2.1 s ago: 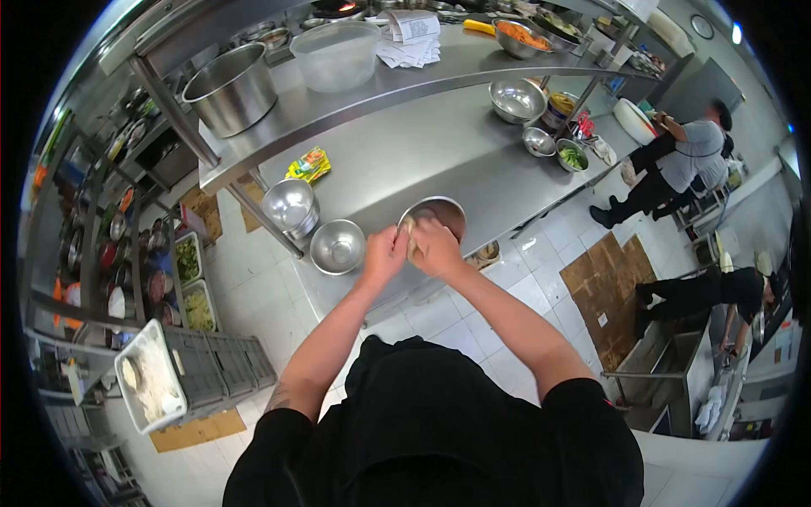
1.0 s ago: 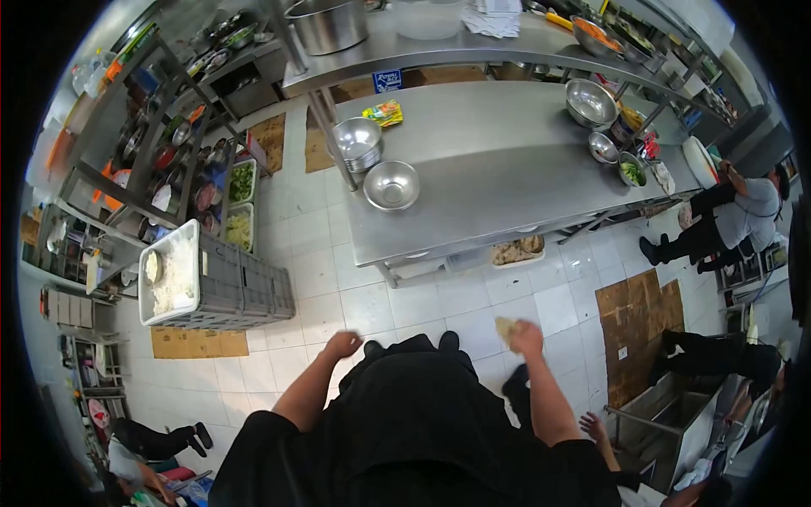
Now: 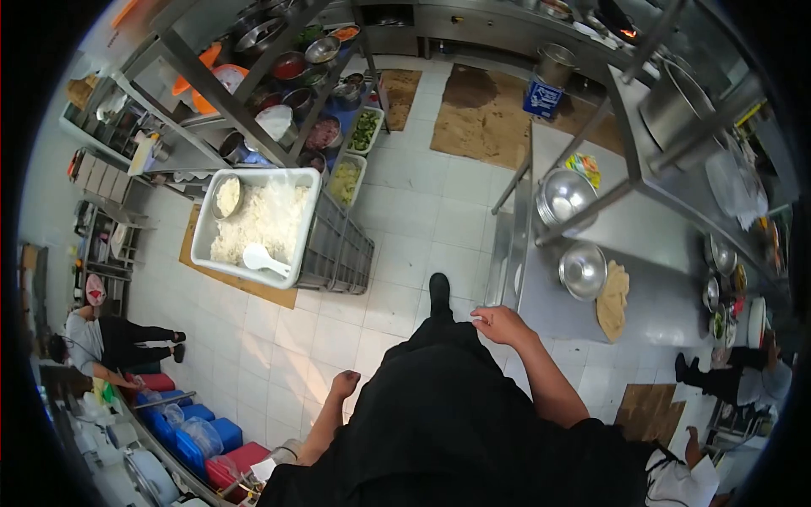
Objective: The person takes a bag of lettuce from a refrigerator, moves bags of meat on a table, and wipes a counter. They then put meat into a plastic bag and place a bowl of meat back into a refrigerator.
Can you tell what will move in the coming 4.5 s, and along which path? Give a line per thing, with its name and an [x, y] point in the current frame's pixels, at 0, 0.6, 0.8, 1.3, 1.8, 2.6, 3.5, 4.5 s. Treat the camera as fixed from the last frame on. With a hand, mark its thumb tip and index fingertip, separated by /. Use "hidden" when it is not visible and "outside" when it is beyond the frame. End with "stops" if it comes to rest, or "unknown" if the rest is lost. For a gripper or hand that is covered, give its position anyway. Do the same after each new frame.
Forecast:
left hand: [359, 374]/[355, 375] [374, 205]/[375, 204] [376, 190]/[378, 189] [391, 169]/[391, 166] [416, 259]/[416, 251] [495, 420]/[502, 418] [625, 457]/[628, 457] [583, 407]/[577, 398]
right hand: [476, 323]/[474, 314] [448, 203]/[445, 198] [464, 236]/[465, 234] [448, 335]/[455, 329] [463, 380]/[473, 374] [403, 437]/[409, 436] [479, 489]/[480, 487] [588, 500]/[587, 495]

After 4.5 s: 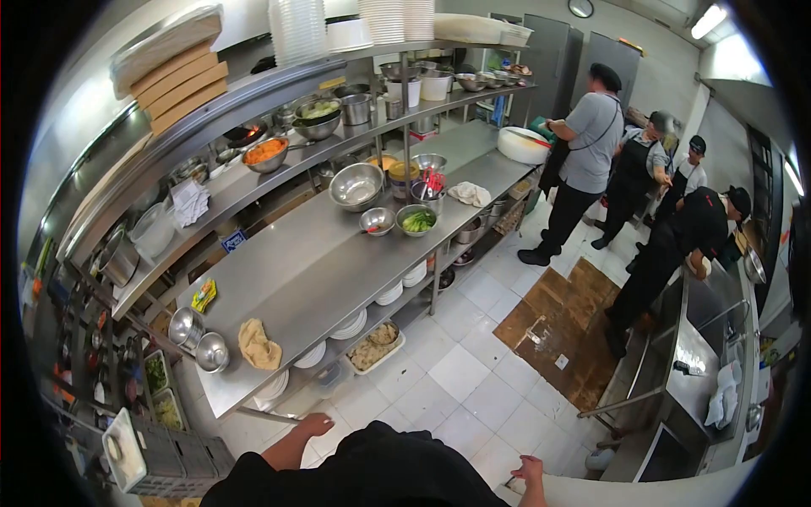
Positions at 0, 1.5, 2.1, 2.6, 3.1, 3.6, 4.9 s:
left hand: [334, 424]/[330, 422] [276, 450]/[276, 453] [272, 436]/[272, 436] [272, 441]/[266, 434] [288, 436]/[277, 427] [308, 422]/[297, 412] [327, 401]/[325, 393]
right hand: [523, 460]/[518, 458] [443, 483]/[442, 479] [416, 485]/[423, 474] [408, 436]/[412, 425] [439, 416]/[443, 409] [460, 401]/[459, 402] [467, 477]/[468, 477]

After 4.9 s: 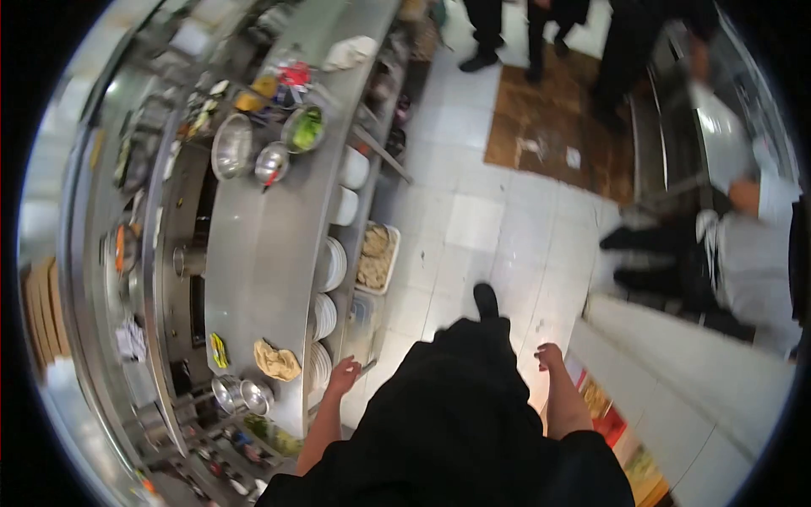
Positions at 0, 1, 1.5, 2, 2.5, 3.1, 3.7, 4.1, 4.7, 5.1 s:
steel container of sliced red onion: hidden hidden outside outside outside outside outside outside outside [359, 15]
left hand: [358, 366]/[353, 357] [299, 207]/[299, 200] [297, 195]/[291, 193] [309, 185]/[294, 188] [308, 187]/[297, 189] [307, 186]/[295, 189] [310, 189]/[297, 190] [307, 201]/[295, 201] [270, 163]/[270, 161] [289, 107]/[291, 103]
right hand: [534, 355]/[536, 352] [346, 76]/[350, 80] outside outside [212, 5]/outside outside outside outside outside [363, 19]/[366, 14]

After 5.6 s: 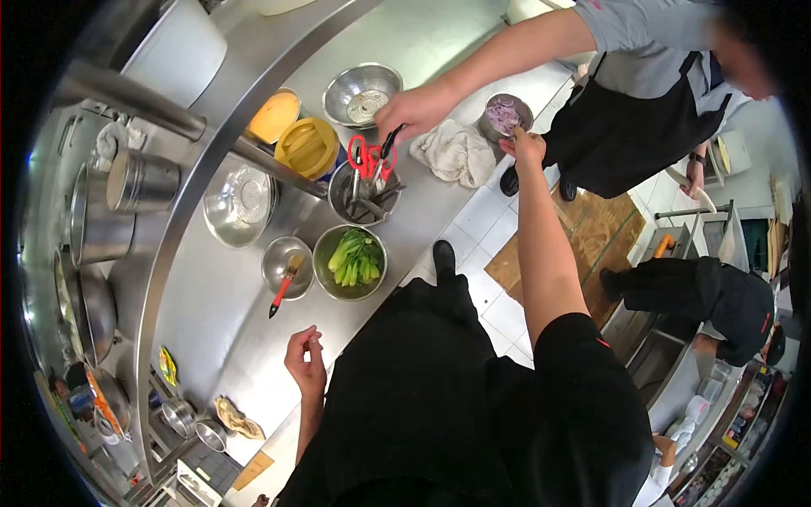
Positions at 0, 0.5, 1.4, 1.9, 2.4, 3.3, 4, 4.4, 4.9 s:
steel container of sliced red onion: [506, 119] [521, 165] [531, 42] outside outside outside hidden hidden hidden
left hand: [314, 338]/[313, 329] [313, 330]/[314, 322] [322, 326]/[323, 319] [315, 346]/[316, 339] [308, 348]/[308, 341] [400, 349]/[405, 343] [537, 312]/[541, 306] [677, 229]/[680, 229] [734, 216]/[731, 220]
right hand: [513, 126]/[519, 134] [533, 182]/[541, 191] [559, 69]/[552, 69] outside [516, 78]/[499, 76] [518, 318]/[518, 318] [699, 273]/[698, 272] [719, 300]/[724, 294] [750, 220]/[749, 217]

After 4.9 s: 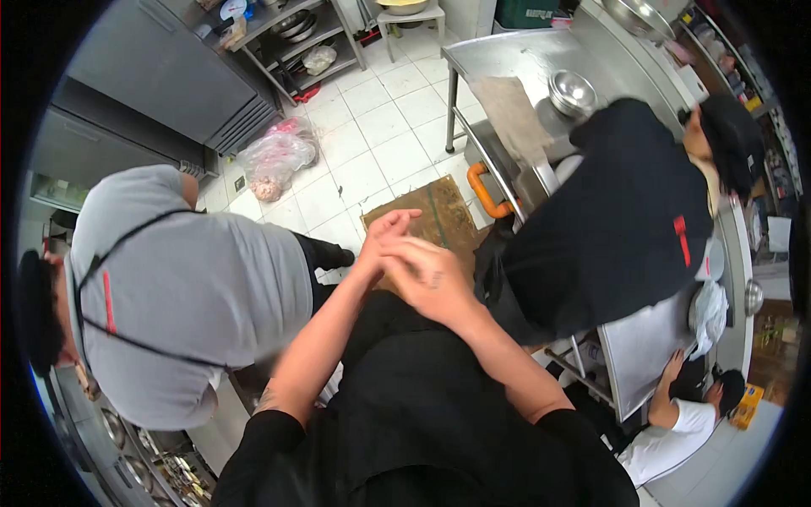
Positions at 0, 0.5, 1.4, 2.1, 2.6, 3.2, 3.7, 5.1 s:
left hand: [407, 216]/[418, 214] [327, 37]/[356, 39] [308, 128]/[306, 137] outside outside outside [233, 6]/[235, 15] [287, 25]/[290, 28]
right hand: [391, 261]/[389, 248] [392, 105]/[399, 102] [351, 14]/[355, 16] [405, 26]/[406, 28] outside outside [245, 9]/[254, 13] [256, 8]/[255, 11]

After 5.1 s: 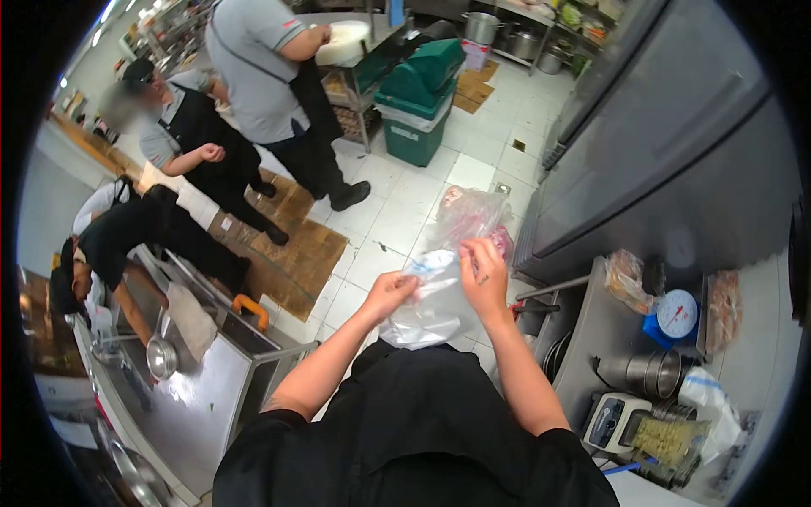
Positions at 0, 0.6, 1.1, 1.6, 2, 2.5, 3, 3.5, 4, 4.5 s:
translucent plastic bag with blue print: [428, 302] [335, 354] outside [172, 470] [191, 466] [225, 322] [110, 166] [193, 168] [166, 107] [183, 74]
left hand: [416, 279]/[421, 286] [342, 320]/[348, 319] [249, 485]/[239, 460] [158, 401]/[156, 399] [197, 398]/[206, 391] [217, 310]/[220, 307] [112, 219]/[117, 215] [190, 197]/[196, 194] [159, 135]/[161, 137] [171, 84]/[176, 81]
right hand: [465, 247]/[467, 244] [368, 343]/[363, 334] [314, 504]/[302, 491] [199, 389]/[186, 399] [215, 443]/[191, 417] [298, 275]/[275, 253] [183, 129]/[169, 114] [239, 166]/[237, 162] [208, 105]/[206, 102] [217, 85]/[219, 87]

